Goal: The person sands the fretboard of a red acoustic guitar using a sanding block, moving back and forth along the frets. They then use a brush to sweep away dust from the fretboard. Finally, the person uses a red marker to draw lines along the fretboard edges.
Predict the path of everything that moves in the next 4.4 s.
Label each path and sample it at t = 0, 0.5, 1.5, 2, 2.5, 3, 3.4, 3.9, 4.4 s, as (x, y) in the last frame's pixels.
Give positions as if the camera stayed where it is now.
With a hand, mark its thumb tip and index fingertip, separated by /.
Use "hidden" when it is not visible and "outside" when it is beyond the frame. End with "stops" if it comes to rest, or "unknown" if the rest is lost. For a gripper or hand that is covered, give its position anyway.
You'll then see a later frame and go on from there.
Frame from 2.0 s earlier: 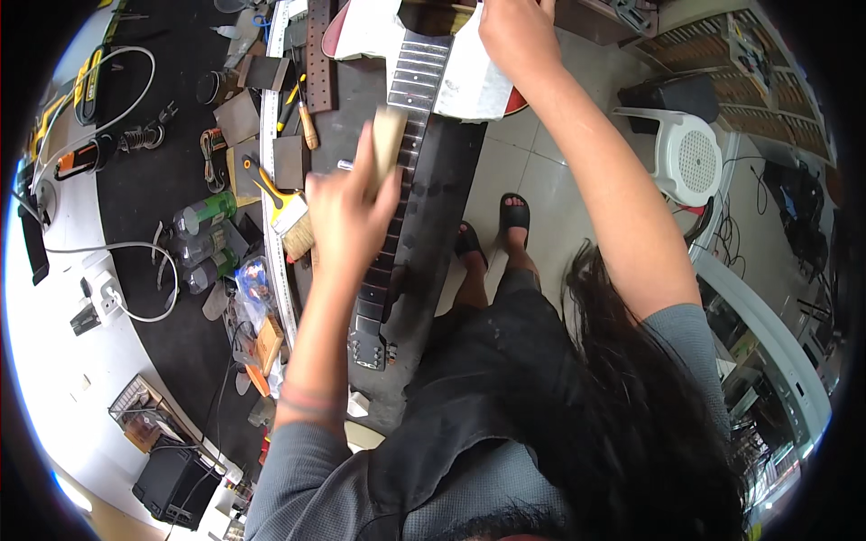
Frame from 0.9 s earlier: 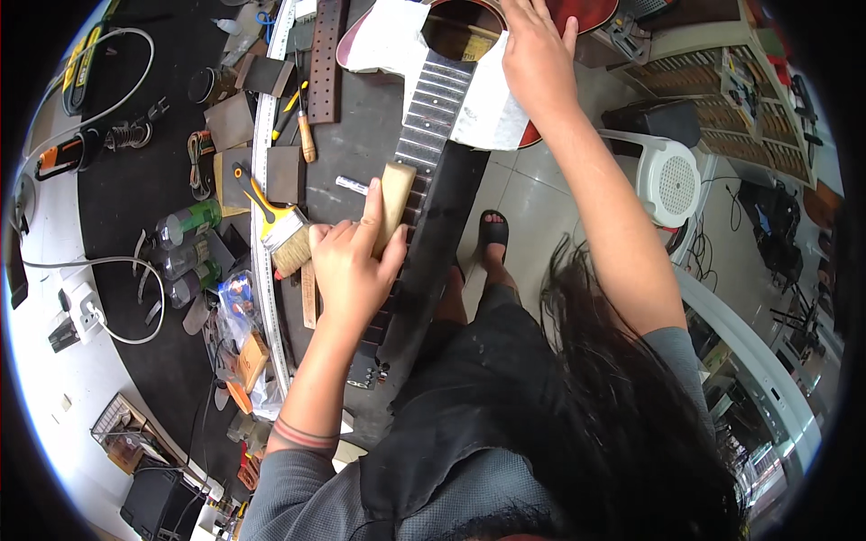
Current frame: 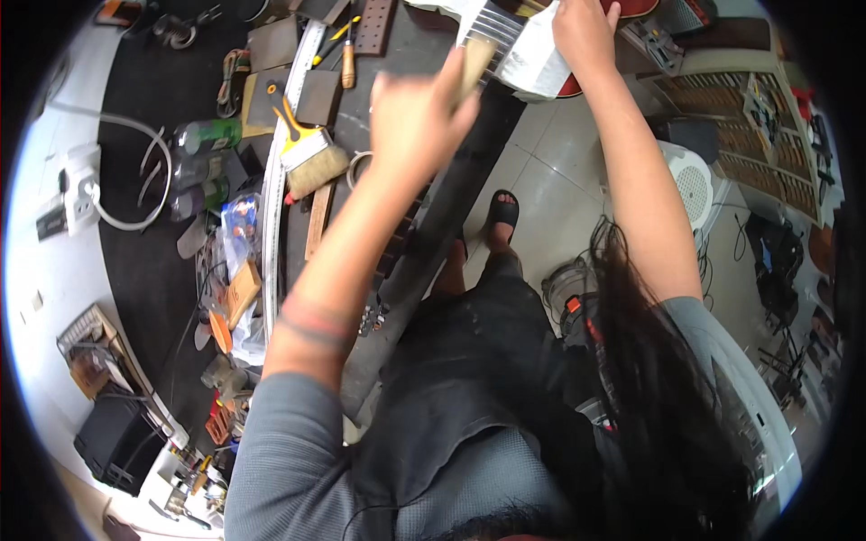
wooden sanding block: (468, 74) (351, 355) (412, 402) (341, 396) (348, 401) (368, 405) (355, 370) (345, 373) (354, 388)
yellow-handled paintbrush: (303, 146) (303, 146) (303, 146) (303, 146) (296, 136) (299, 161) outside outside outside
left hand: (466, 99)/(453, 52) (330, 349)/(364, 332) (381, 395)/(421, 395) (314, 392)/(344, 388) (320, 407)/(343, 389) (345, 413)/(367, 393) (324, 375)/(354, 357) (314, 374)/(344, 361) (324, 392)/(351, 379)
right hand: (571, 1)/outside (587, 103)/(587, 72) (618, 268)/(609, 261) (479, 223)/(475, 210) (312, 170)/(308, 126) (298, 179)/(306, 144) (399, 23)/(425, 20) (525, 12)/(531, 0) (487, 27)/(490, 5)

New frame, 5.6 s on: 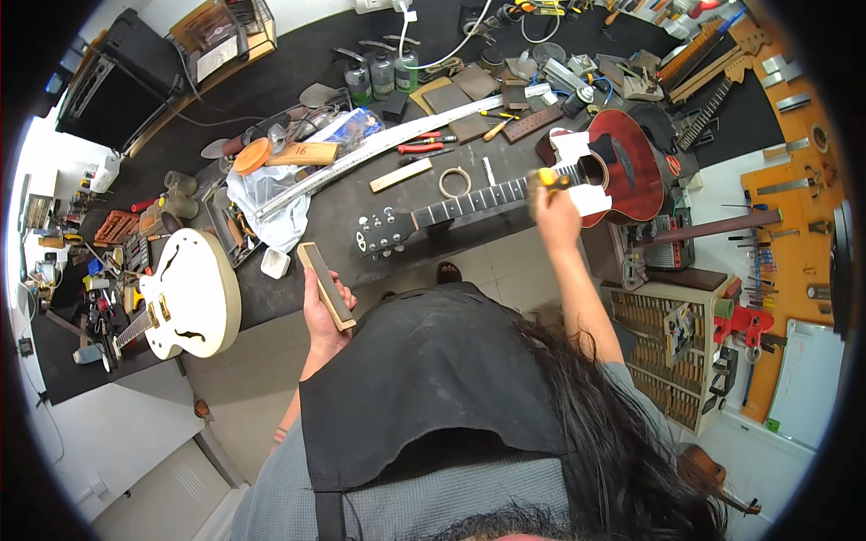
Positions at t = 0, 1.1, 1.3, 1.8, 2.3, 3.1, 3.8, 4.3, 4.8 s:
wooden sanding block: (326, 285) (326, 263) (321, 263) (311, 270) (319, 274) (429, 199) (477, 190) (495, 212) (489, 205)
yellow-handled paintbrush: (547, 181) (454, 215) (552, 194) (437, 204) (592, 231) (631, 47) hidden hidden (625, 6)
left hand: (305, 269)/(334, 277) (307, 241)/(335, 255) (311, 238)/(337, 254) (294, 248)/(321, 261) (302, 253)/(331, 256) (415, 176)/(430, 184) (454, 170)/(476, 170) (471, 191)/(493, 191) (463, 184)/(492, 190)
right hand: (534, 189)/(543, 180) (464, 218)/(468, 209) (552, 203)/(556, 210) (446, 219)/(447, 202) (584, 235)/(591, 242) (635, 41)/(641, 35) unknown

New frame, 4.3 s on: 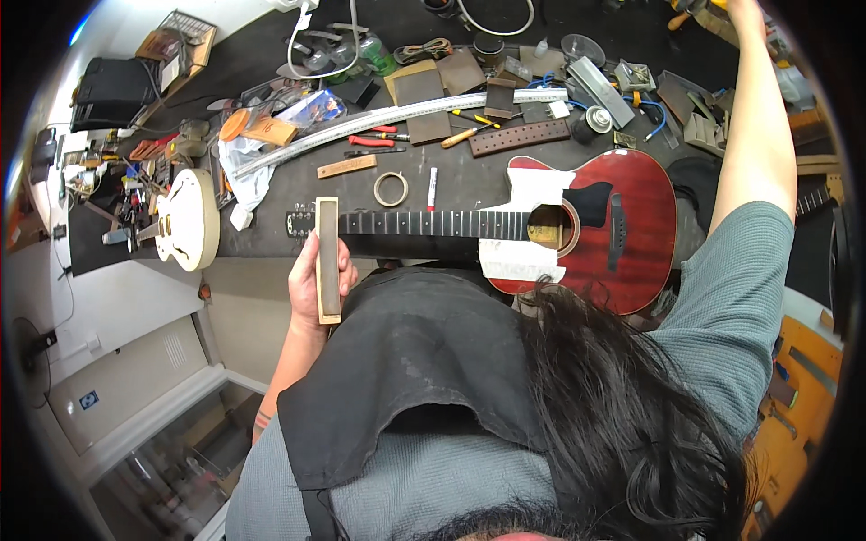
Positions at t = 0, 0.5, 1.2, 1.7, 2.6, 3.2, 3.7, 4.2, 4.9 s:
wooden sanding block: (327, 260) (327, 250) (343, 224) (340, 230) (345, 235) (344, 228) (363, 205) (476, 224) (432, 224)
left hand: (309, 233)/(336, 237) (308, 223)/(336, 236) (326, 196)/(358, 190) (325, 205)/(350, 205) (328, 209)/(353, 212) (323, 198)/(366, 183) (363, 179)/(386, 173) (461, 234)/(492, 213) (425, 230)/(454, 206)

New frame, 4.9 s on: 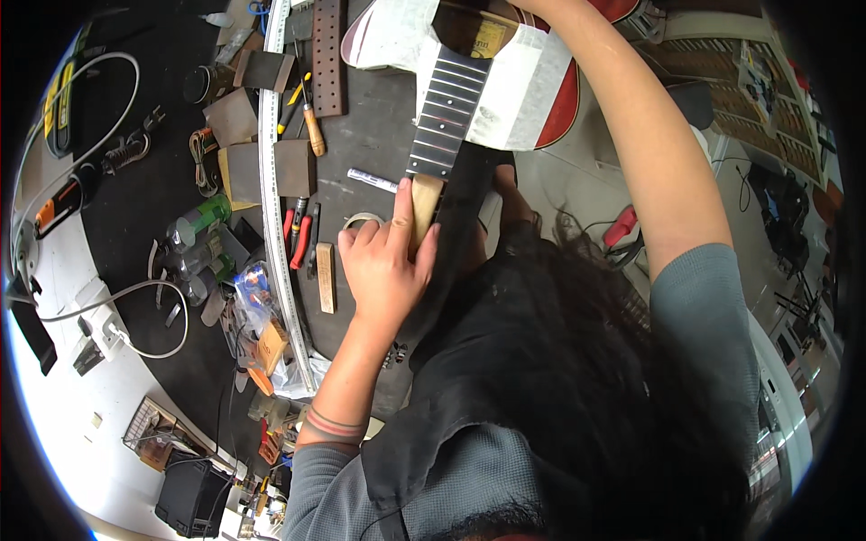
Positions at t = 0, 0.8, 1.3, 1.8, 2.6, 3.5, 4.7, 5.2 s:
wooden sanding block: (422, 214) (486, 46) (482, 62) (468, 102) (465, 110) (480, 46) (474, 90) (475, 83)
left hand: (431, 225)/(403, 174) (486, 70)/(467, 17) (483, 90)/(471, 33) (472, 121)/(457, 63) (473, 131)/(456, 76) (497, 53)/(477, 7) (480, 116)/(464, 59) (479, 112)/(461, 60)

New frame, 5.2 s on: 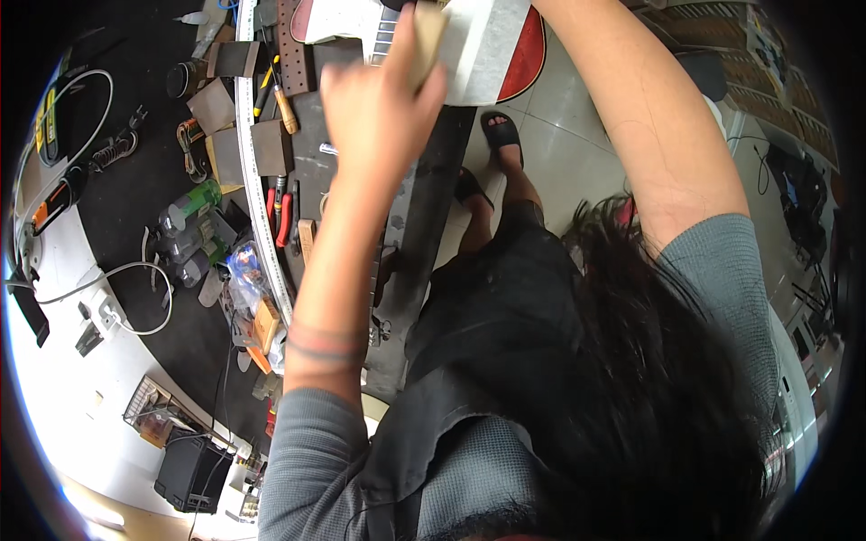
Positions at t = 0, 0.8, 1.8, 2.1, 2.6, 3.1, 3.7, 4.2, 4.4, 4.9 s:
wooden sanding block: (425, 45) (423, 37) (415, 49) (403, 125) (404, 115) (404, 102) (401, 148) (384, 159) hidden hidden
left hand: (434, 74)/(407, 23) (433, 68)/(406, 15) (428, 75)/(398, 30) (417, 141)/(385, 87) (419, 130)/(388, 75) (413, 124)/(385, 74) (415, 152)/(387, 98) (400, 159)/(368, 109) (420, 24)/outside (423, 30)/outside

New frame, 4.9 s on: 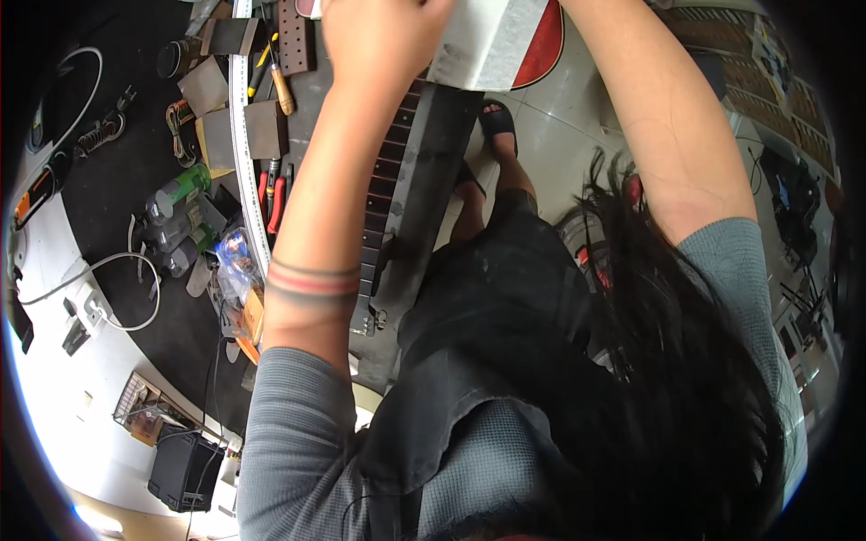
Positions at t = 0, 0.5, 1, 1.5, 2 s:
left hand: (450, 9)/outside outside outside stops

